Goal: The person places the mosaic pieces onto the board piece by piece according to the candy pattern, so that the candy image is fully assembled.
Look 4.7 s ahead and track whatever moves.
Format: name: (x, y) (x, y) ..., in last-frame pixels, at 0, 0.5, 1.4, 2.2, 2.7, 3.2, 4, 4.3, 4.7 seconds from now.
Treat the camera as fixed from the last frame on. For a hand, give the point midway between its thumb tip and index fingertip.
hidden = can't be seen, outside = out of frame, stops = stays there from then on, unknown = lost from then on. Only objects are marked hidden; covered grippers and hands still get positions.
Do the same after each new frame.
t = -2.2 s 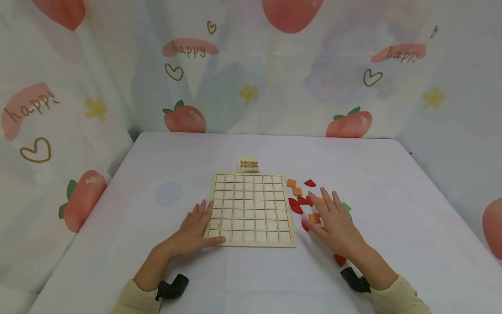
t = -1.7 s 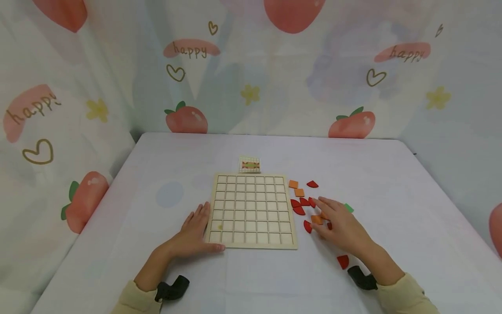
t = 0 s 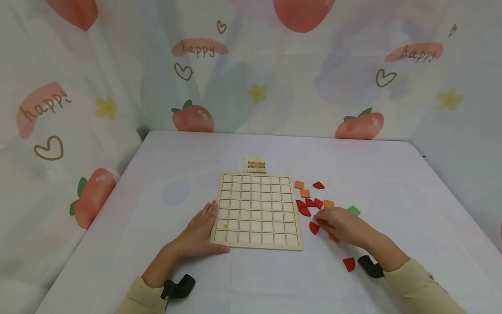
orange square tile: (321, 222) (315, 216) (303, 208) (291, 205) stops
right hand: (325, 226) (319, 221) (306, 211) (296, 209) (294, 210) (294, 209) (295, 210) (300, 199) (308, 197)

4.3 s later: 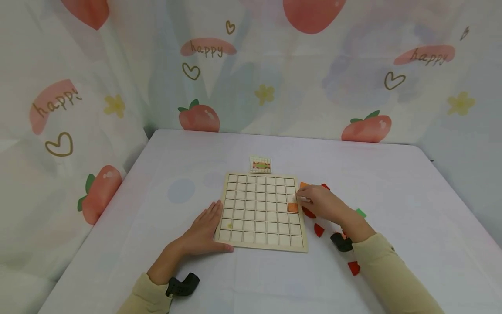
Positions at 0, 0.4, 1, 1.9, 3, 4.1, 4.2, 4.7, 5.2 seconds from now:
red quarter-circle tile: (325, 186) (324, 187) (323, 188) (322, 187) (316, 188) (300, 197) (299, 197) (296, 198) (294, 197)
right hand: (305, 201) (313, 199) (324, 191) (329, 189) (322, 192) (305, 203) stops

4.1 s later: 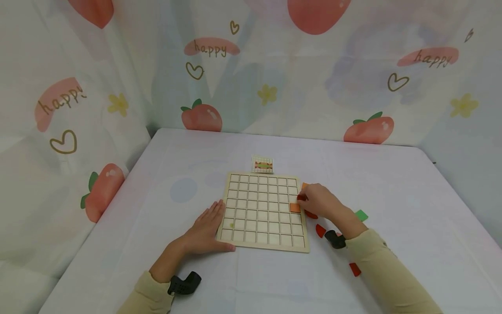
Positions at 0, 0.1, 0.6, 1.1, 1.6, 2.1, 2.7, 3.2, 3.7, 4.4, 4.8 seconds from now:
right hand: (307, 203) (307, 203) (307, 204) (304, 203) (300, 200) (301, 200) (309, 195) (314, 201) (317, 208) (318, 212) (318, 214)

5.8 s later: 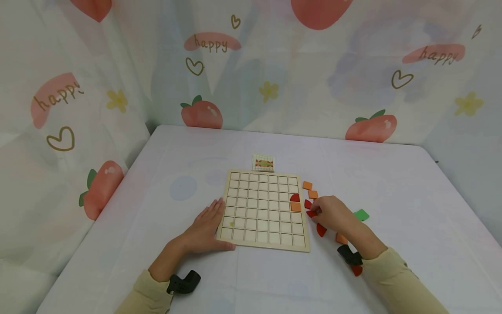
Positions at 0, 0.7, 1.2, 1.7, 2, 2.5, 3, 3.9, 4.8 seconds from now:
red quarter-circle tile: (311, 214) (311, 213) (309, 212) (303, 213) (300, 214) stops
right hand: (319, 216) (318, 215) (317, 214) (310, 217) (306, 218) (304, 219) (304, 219) (304, 218) (313, 214)

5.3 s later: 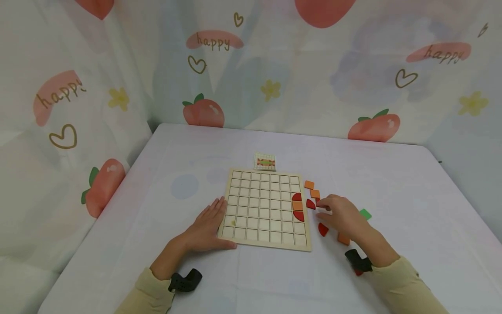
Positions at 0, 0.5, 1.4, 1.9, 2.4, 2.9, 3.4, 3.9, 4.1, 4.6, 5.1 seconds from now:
green square tile: (366, 214) (366, 214) (366, 214) (366, 214) (366, 213) (365, 213) (364, 213) (358, 208) (352, 205) (336, 203) (326, 203)
right hand: (323, 212) (334, 214) (352, 213) (365, 212) (371, 214) (370, 215) (371, 217) (364, 210) (357, 208) (340, 206) (331, 204)

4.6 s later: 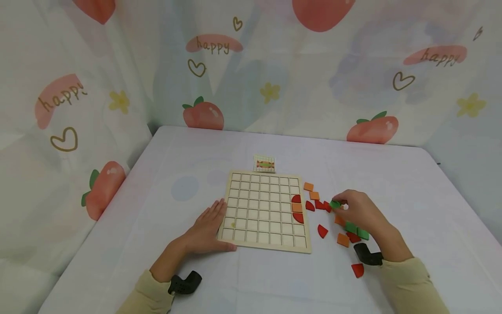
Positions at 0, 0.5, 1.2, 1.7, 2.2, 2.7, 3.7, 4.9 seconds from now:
green square tile: (335, 204) (325, 204) (309, 205) (302, 205) (295, 206) (290, 208) stops
right hand: (339, 207) (331, 206) (317, 208) (309, 209) (303, 208) (298, 209) (295, 210) (314, 206)

